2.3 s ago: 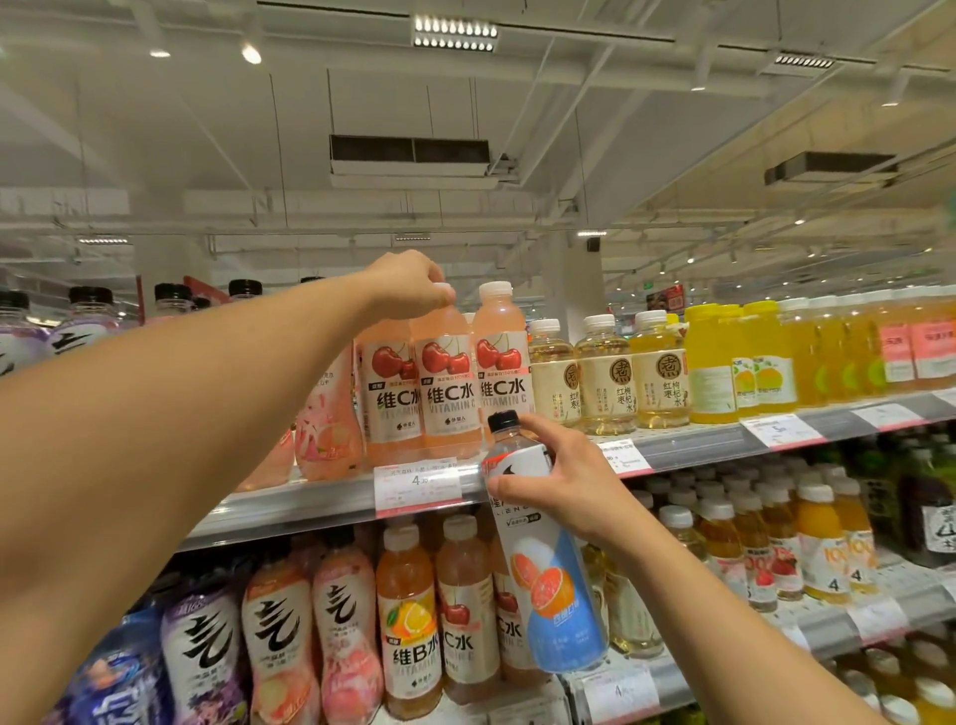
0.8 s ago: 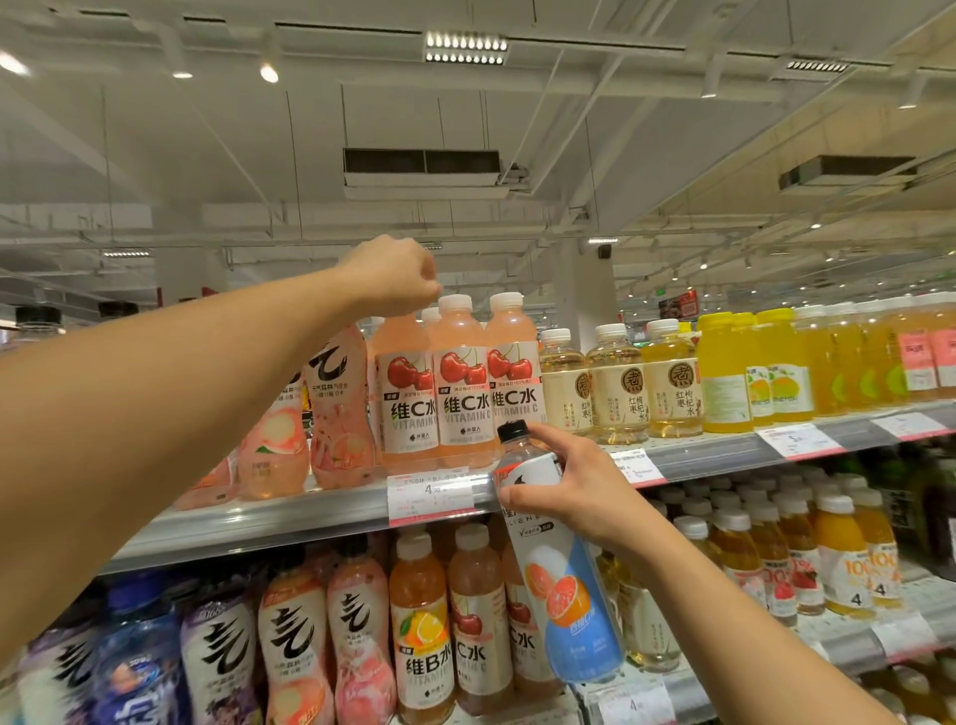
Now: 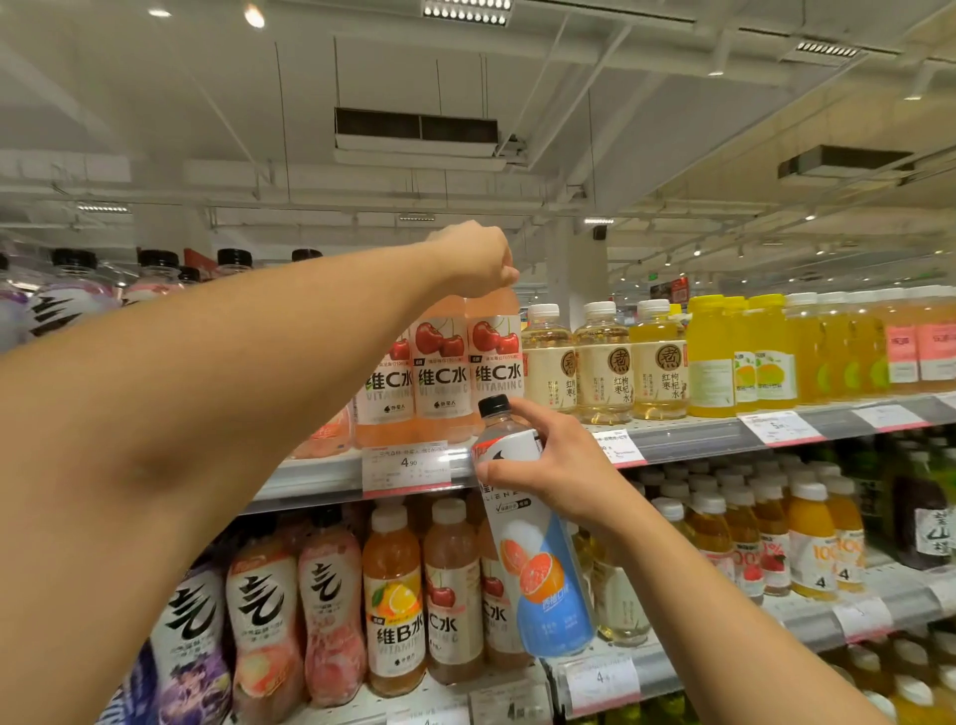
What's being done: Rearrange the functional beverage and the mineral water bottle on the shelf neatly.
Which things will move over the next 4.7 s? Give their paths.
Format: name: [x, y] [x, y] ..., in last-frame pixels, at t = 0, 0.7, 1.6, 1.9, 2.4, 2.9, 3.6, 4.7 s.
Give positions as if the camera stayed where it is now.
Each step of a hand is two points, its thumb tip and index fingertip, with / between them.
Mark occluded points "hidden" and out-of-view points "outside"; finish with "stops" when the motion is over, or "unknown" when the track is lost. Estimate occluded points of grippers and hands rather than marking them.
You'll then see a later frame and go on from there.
grapefruit electrolyte water bottle with black cap: [530, 535] [467, 609] outside outside outside outside stops
left hand: [515, 272]/[494, 283] [340, 593]/[354, 556] outside outside outside outside outside outside
right hand: [475, 466]/[503, 386] [419, 549]/[429, 475] outside outside outside outside outside outside

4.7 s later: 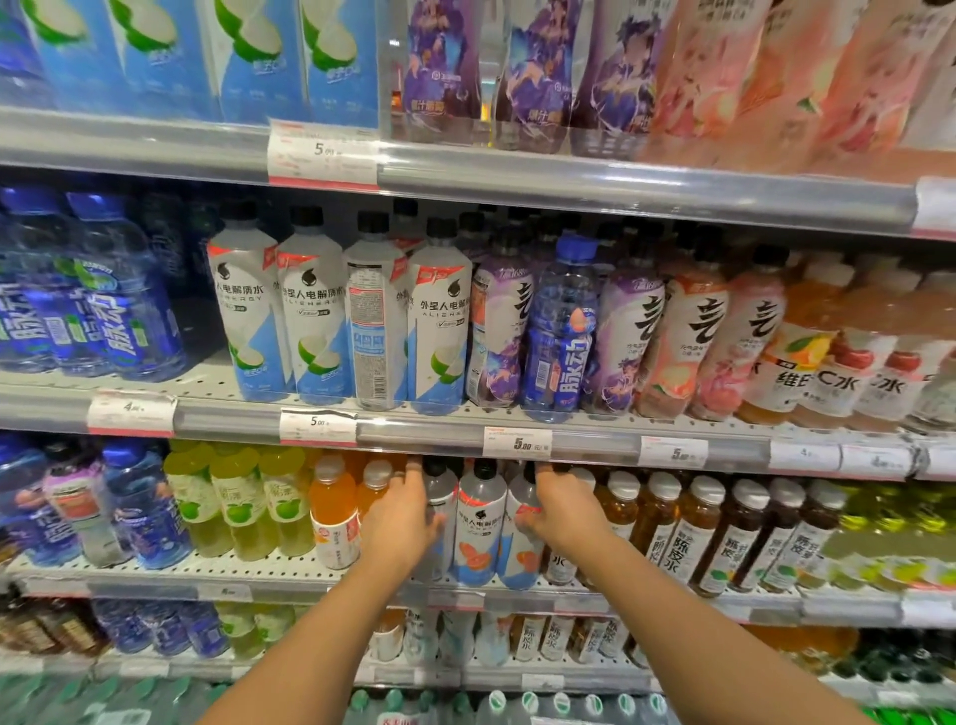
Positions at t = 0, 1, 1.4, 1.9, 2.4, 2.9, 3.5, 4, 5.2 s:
blue Mizone drink bottle: [562, 329] [562, 329] [562, 329] [560, 339] [587, 384] outside outside outside [57, 605]
purple grape sparkling water bottle: [87, 505] [87, 505] [87, 505] [87, 505] [87, 505] [87, 505] [87, 505] [87, 505] outside
left hand: [444, 510]/[419, 474] [448, 500]/[441, 425] [433, 559]/[444, 449] [438, 547]/[448, 440] [451, 530]/[451, 430] outside/[466, 709] outside [12, 684]/[30, 593] outside
right hand: [518, 510]/[538, 491] [569, 403]/[564, 374] [550, 302]/[579, 226] [544, 307]/[598, 240] [561, 413]/[611, 354] outside/[594, 688] outside outside/[143, 691] outside/[40, 542]

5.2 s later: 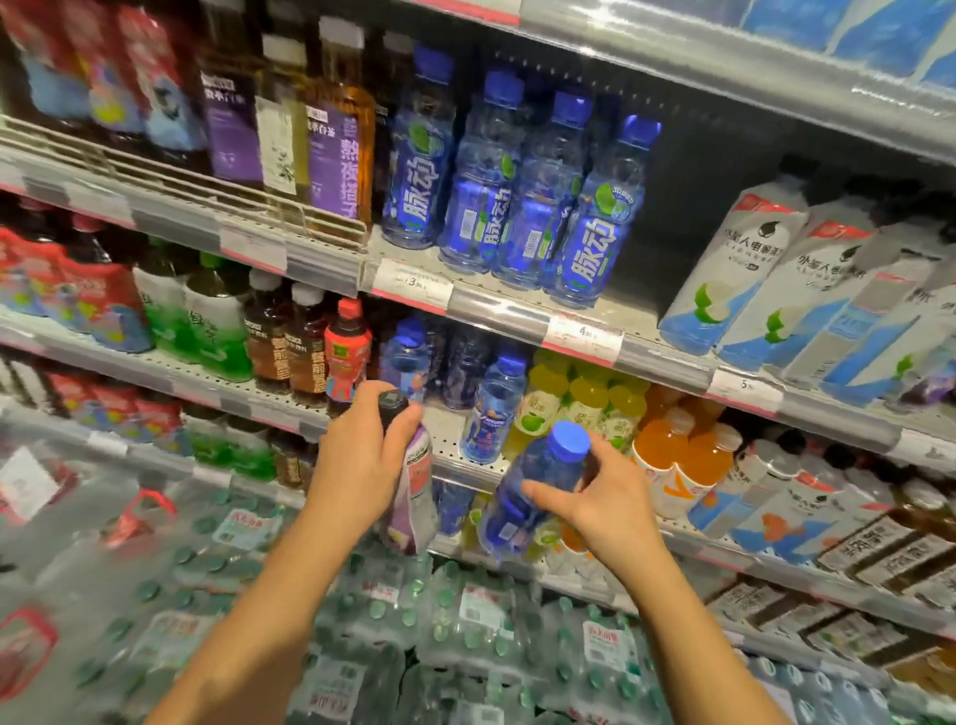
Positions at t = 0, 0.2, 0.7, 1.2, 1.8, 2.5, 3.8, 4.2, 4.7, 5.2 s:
blue Mizone drink bottle: [533, 492] [486, 459] [445, 397] stops
purple grape sparkling water bottle: [408, 478] [367, 521] [324, 570] [321, 575] [380, 585] [737, 636] outside outside outside outside
left hand: [414, 407]/[397, 400] [376, 440]/[359, 442] [326, 498]/[316, 494] [330, 519]/[319, 513] [403, 529]/[393, 520] [883, 597]/[845, 560] [831, 490]/[854, 421] [816, 487]/[837, 421] [820, 489]/[839, 422] [837, 494]/[849, 423]
right hand: [521, 493]/[548, 440] [472, 451]/[503, 407] [426, 393]/[460, 355] [440, 371]/[484, 352] [454, 453]/[464, 416] [739, 671]/[758, 588] outside outside outside outside

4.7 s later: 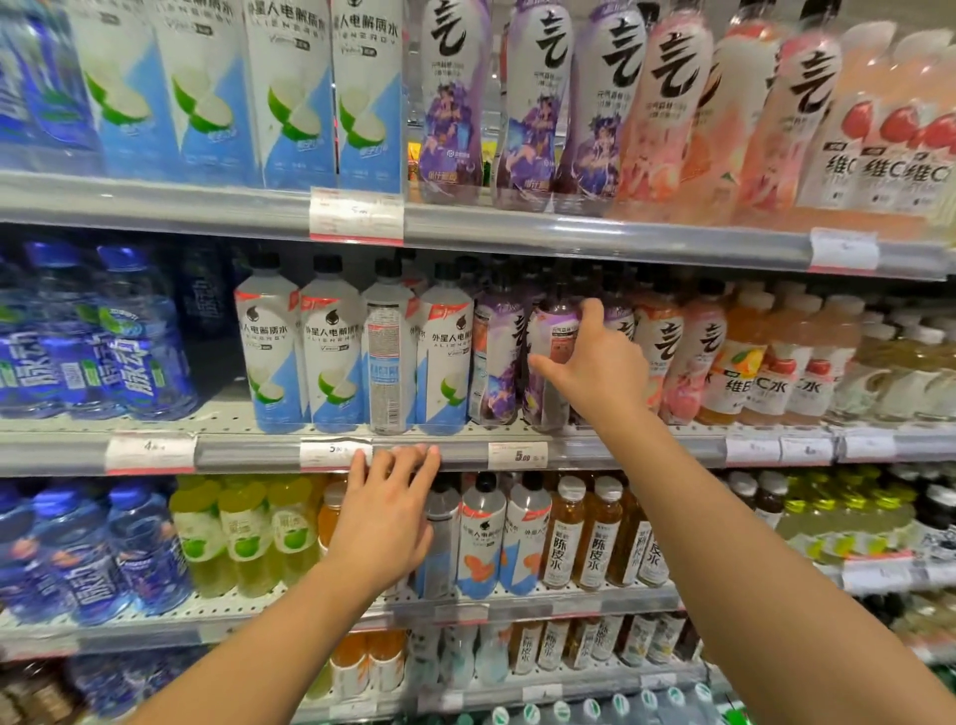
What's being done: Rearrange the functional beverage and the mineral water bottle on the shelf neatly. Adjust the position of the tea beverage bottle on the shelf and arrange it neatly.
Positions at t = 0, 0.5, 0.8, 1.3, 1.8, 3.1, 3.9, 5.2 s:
purple grape sparkling water bottle: [615, 317] [615, 317] [608, 355] [606, 353] [608, 356] [630, 379] hidden hidden
left hand: [424, 525]/[429, 454] [433, 525]/[434, 453] [501, 391]/[501, 341] [526, 333]/[491, 259] [519, 330]/[496, 264] [479, 551]/[475, 531] outside outside
right hand: [531, 352]/[586, 308] [554, 357]/[602, 302] [609, 329]/[648, 291] [590, 344]/[630, 331] [599, 351]/[638, 335] [540, 561]/[536, 523] outside outside

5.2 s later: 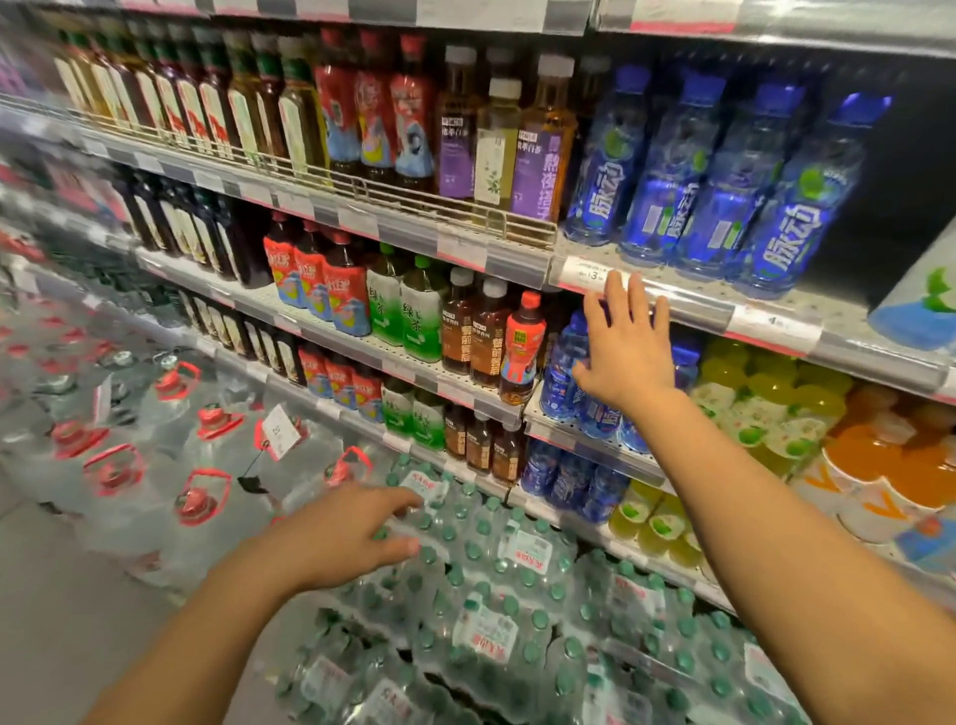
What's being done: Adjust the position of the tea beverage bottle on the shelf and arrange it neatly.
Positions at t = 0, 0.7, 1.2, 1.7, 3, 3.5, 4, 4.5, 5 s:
red iced tea bottle with red cap: [521, 348] [521, 348] [517, 345] [502, 371] [404, 28] [397, 38] [391, 50] [340, 25] outside
brown tea bottle with white cap: hidden hidden hidden outside outside outside outside outside [266, 12]
left hand: [425, 541]/[431, 490] [445, 298]/[461, 236] [446, 303]/[459, 234] [446, 307]/[463, 233] outside outside outside outside outside
right hand: [575, 369]/[598, 298] [531, 357]/[549, 330] [496, 331]/[527, 315] [481, 375]/[501, 345] outside outside outside outside outside

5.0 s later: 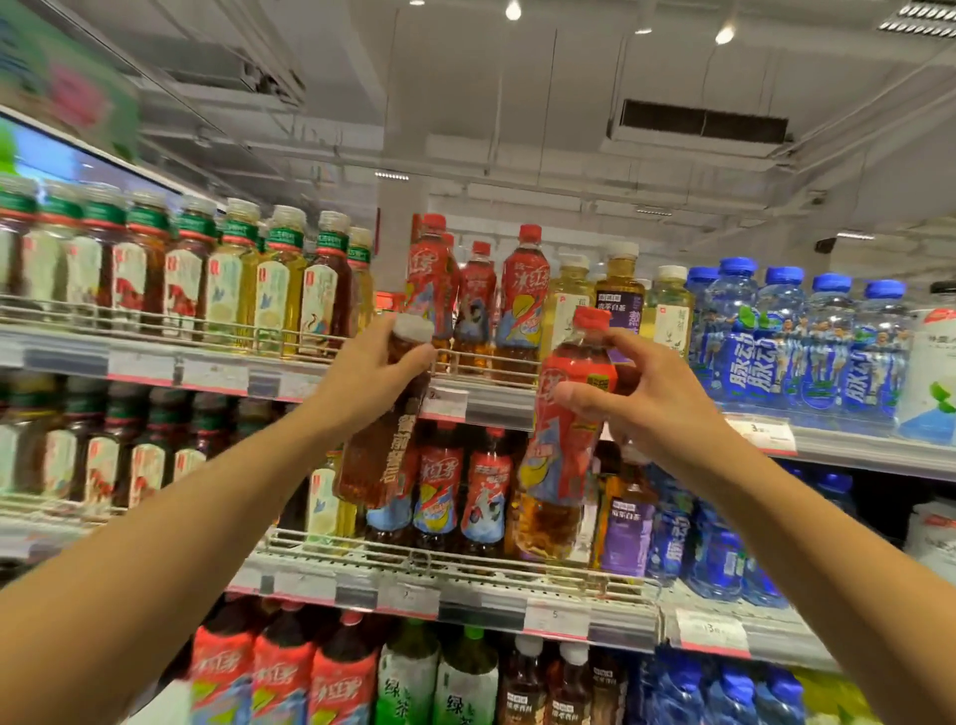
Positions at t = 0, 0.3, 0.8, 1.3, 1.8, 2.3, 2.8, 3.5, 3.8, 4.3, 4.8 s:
red iced tea bottle with red cap: [563, 437] [511, 325] [481, 261] [472, 295] stops
brown tea bottle with white cap: [387, 414] [392, 449] [393, 464] [390, 467] [386, 466] [392, 460] [559, 558] [642, 715] outside outside outside
left hand: [432, 345]/[422, 329] [429, 394]/[418, 372] [421, 406]/[410, 355] [423, 405]/[410, 354] [424, 405]/[412, 357] [436, 390]/[424, 362] [603, 476]/[600, 447] [530, 674]/[529, 596] [521, 681]/[516, 618] [526, 686]/[507, 689] [525, 689]/[519, 674]
right hand: [557, 389]/[566, 341] [496, 278]/[515, 254] [459, 222]/[490, 198] [445, 263]/[488, 237] [456, 270]/[485, 221] [465, 364]/[473, 344] [548, 542]/[558, 488] [633, 709]/[645, 658] outside/[643, 689] outside/[626, 668] [607, 672]/[631, 667]

